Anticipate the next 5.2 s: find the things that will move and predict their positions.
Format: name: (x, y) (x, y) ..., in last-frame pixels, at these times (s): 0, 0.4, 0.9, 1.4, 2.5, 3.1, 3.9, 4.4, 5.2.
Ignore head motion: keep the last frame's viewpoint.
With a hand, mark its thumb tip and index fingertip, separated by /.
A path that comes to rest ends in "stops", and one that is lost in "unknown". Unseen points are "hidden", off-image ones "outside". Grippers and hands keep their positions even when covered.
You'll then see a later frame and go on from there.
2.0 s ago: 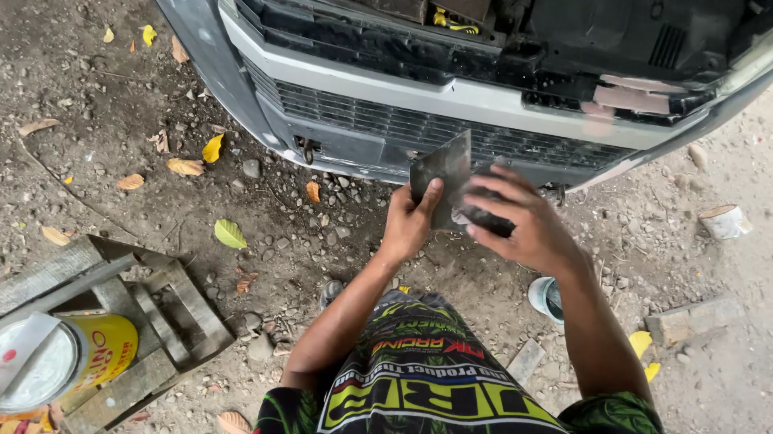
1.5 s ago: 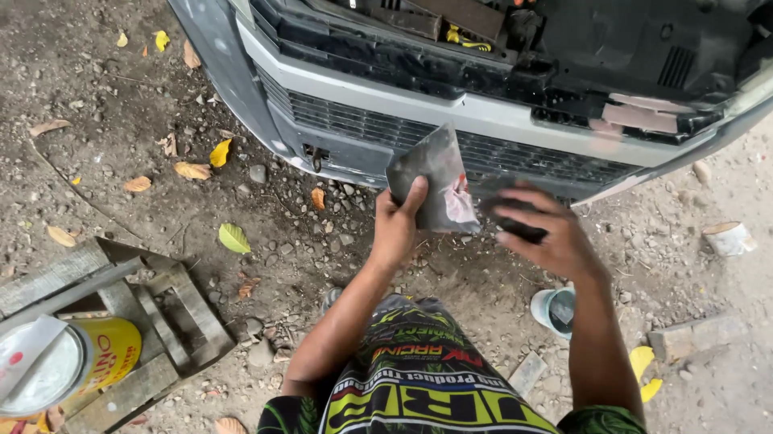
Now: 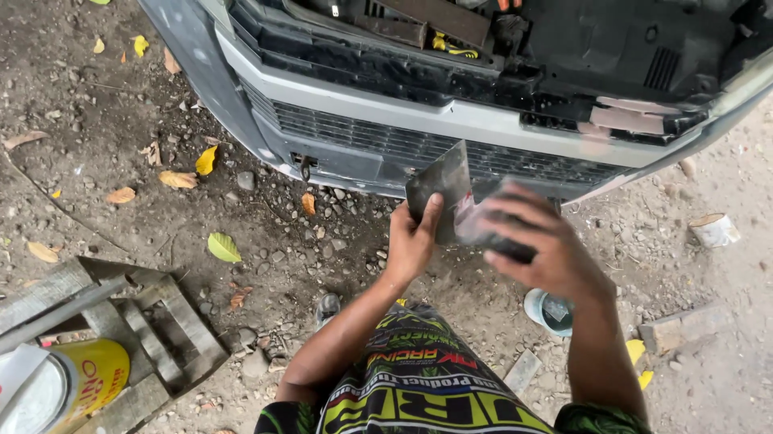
metal putty scraper with black grip: (442, 189) (443, 192) (444, 192) (446, 189) (529, 198) (525, 173) (535, 152) stops
metal putty scraper with black grip: (500, 225) (494, 226) (511, 221) (492, 226) (548, 247) (610, 197) (574, 185) (611, 173) (583, 185)
left hand: (437, 198)/(444, 213) (437, 199)/(446, 205) (436, 197)/(443, 202) (441, 198)/(449, 213) (527, 209)/(521, 209) (515, 173)/(516, 178) (534, 155)/(526, 176) (524, 156)/(524, 173) (529, 157)/(532, 166)
right hand: (486, 262)/(481, 227) (479, 261)/(476, 234) (491, 255)/(488, 230) (478, 266)/(471, 241) (531, 274)/(526, 249) (594, 223)/(596, 197) (560, 210)/(557, 185) (590, 197)/(594, 173) (566, 212)/(569, 186)

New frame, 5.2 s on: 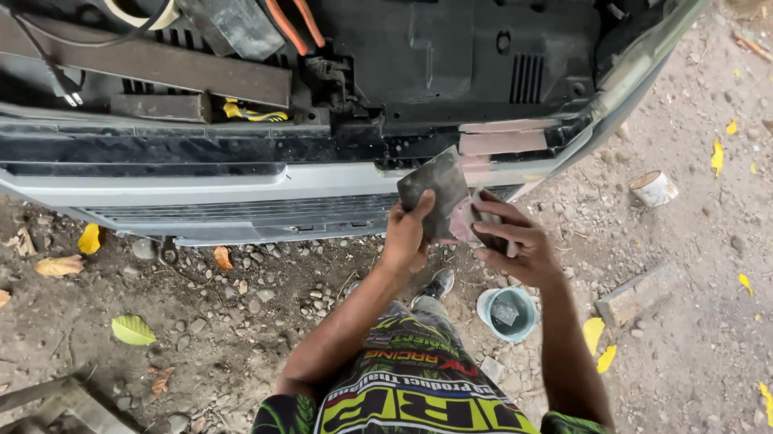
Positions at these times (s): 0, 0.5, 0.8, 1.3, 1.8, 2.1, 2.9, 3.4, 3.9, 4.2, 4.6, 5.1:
metal putty scraper with black grip: (437, 193) (451, 182) (425, 175) (426, 184) (430, 189) (440, 194) (419, 192) (443, 206) (481, 203) (479, 203) (491, 193) (432, 174)
metal putty scraper with black grip: (490, 223) (475, 220) (483, 229) (482, 239) (485, 223) (485, 226) (471, 247) (485, 250) (529, 236) (528, 227) (552, 218) (530, 209)
left hand: (431, 194)/(439, 202) (450, 189)/(447, 195) (423, 186)/(427, 194) (423, 190)/(427, 209) (427, 192)/(431, 208) (434, 190)/(441, 200) (415, 202)/(419, 213) (439, 206)/(443, 211) (479, 203)/(484, 204) (475, 199)/(473, 204) (485, 182)/(482, 191) (424, 166)/(424, 173)
right hand: (478, 255)/(474, 228) (466, 255)/(454, 233) (471, 263)/(465, 237) (476, 272)/(458, 245) (475, 252)/(466, 233) (474, 254)/(477, 226) (462, 275)/(454, 250) (484, 287)/(467, 263) (528, 270)/(515, 248) (522, 266)/(520, 236) (551, 260)/(537, 240) (524, 228)/(517, 207)

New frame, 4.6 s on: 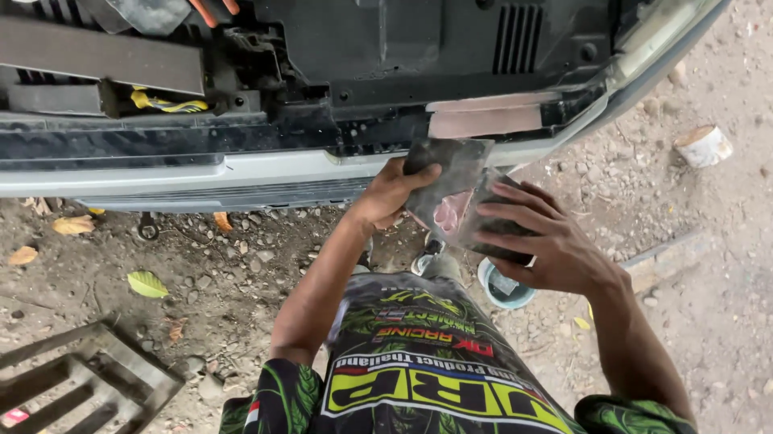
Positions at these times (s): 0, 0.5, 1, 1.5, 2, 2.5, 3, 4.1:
metal putty scraper with black grip: (446, 182) (387, 155) (361, 182) (360, 189) (362, 188) (369, 176) (387, 167) (342, 174)
metal putty scraper with black grip: (499, 217) (490, 201) (453, 130) (449, 123) (447, 126) (432, 185) (445, 199) (444, 122)
left hand: (438, 170)/(439, 178) (376, 147)/(382, 153) (354, 176)/(360, 181) (354, 181)/(361, 187) (354, 182)/(363, 186) (363, 173)/(369, 181) (381, 154)/(387, 156) (336, 166)/(345, 169)
right hand: (492, 262)/(477, 240) (482, 221)/(477, 198) (456, 158)/(437, 123) (447, 147)/(435, 113) (444, 161)/(428, 118) (425, 203)/(414, 179) (451, 235)/(427, 212) (456, 143)/(439, 108)

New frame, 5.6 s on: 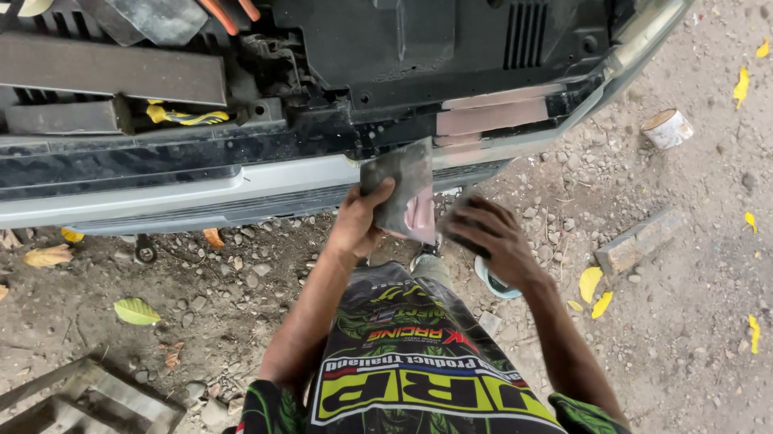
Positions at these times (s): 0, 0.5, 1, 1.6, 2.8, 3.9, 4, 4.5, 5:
metal putty scraper with black grip: (400, 189) (398, 166) (356, 190) (356, 197) (357, 202) (399, 194) (400, 191) (409, 174) (404, 202)
metal putty scraper with black grip: (465, 225) (469, 205) (467, 130) (464, 137) (456, 133) (452, 224) (465, 224) (446, 238) (451, 240)
left hand: (389, 181)/(395, 182) (390, 158)/(398, 160) (349, 186)/(354, 194) (350, 191)/(358, 198) (351, 195)/(358, 204) (394, 187)/(403, 191) (388, 185)/(395, 192) (402, 190)/(406, 199) (399, 201)/(404, 213)
right hand: (459, 243)/(450, 226) (471, 237)/(452, 218) (476, 153)/(458, 122) (463, 170)/(449, 128) (459, 153)/(445, 119) (445, 240)/(439, 221) (458, 237)/(449, 220) (451, 256)/(431, 230) (435, 269)/(437, 234)

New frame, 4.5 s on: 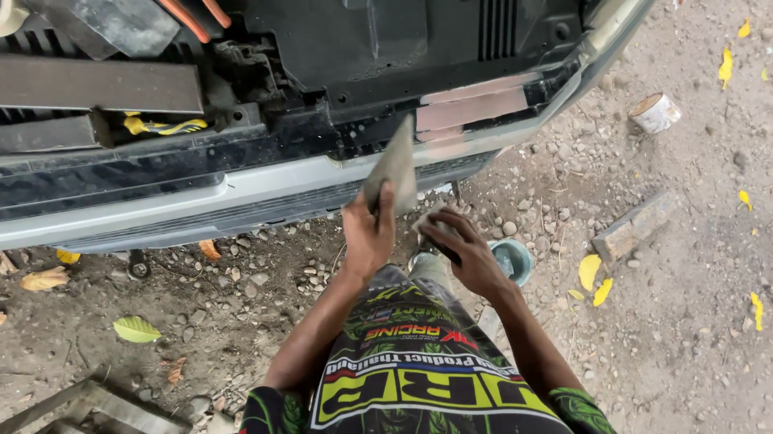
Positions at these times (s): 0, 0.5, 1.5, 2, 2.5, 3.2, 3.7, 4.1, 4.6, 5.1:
metal putty scraper with black grip: (394, 171) (391, 199) (477, 189) (443, 172) (380, 180) (372, 187) (377, 173) (386, 161) (352, 165) (343, 178)
metal putty scraper with black grip: (437, 233) (441, 234) (534, 225) (505, 204) (467, 123) (455, 119) (441, 186) (454, 185) (450, 139) (440, 121)
left hand: (387, 187)/(394, 196) (386, 199)/(393, 210) (471, 193)/(474, 195) (437, 165)/(429, 178) (374, 176)/(377, 178) (367, 181)/(368, 178) (373, 177)/(375, 176) (380, 154)/(388, 155) (345, 163)/(353, 169) (338, 174)/(346, 178)
right hand: (444, 251)/(421, 226) (426, 264)/(425, 229) (533, 260)/(526, 236) (521, 242)/(493, 224) (455, 146)/(456, 117) (431, 143)/(444, 114) (431, 202)/(429, 174) (457, 225)/(438, 200) (436, 162)/(440, 135) (419, 139)/(428, 114)

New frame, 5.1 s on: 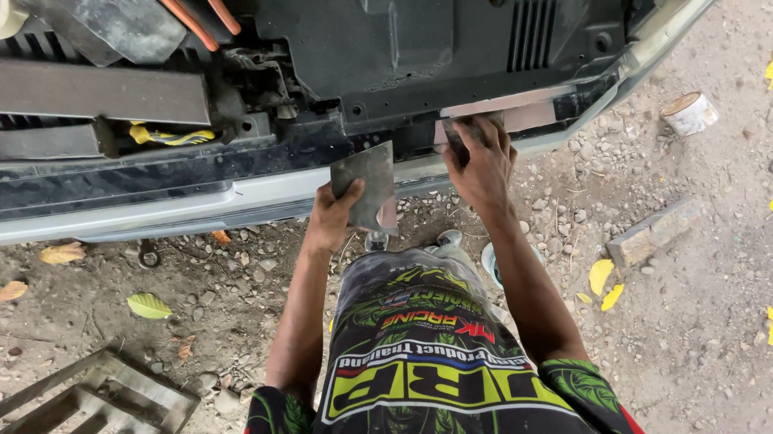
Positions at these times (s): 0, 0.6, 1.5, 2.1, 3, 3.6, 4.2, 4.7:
metal putty scraper with black grip: (366, 186) (372, 188) (404, 182) (374, 189) (375, 196) (413, 209) (476, 211) (471, 239)
metal putty scraper with black grip: (467, 134) (450, 176) (455, 207) (467, 136) (457, 166) (469, 238) (512, 259) (547, 247)
left hand: (361, 182)/(369, 186) (368, 185)/(373, 189) (400, 174)/(404, 178) (371, 186)/(375, 188) (371, 192)/(376, 187) (409, 206)/(420, 210) (474, 224)/(468, 234) (461, 243)/(467, 245)
right hand: (445, 150)/(456, 125) (430, 194)/(440, 169) (464, 244)/(438, 226) (449, 160)/(454, 127) (435, 188)/(444, 162) (459, 269)/(455, 235) (509, 287)/(490, 263) (548, 287)/(528, 259)

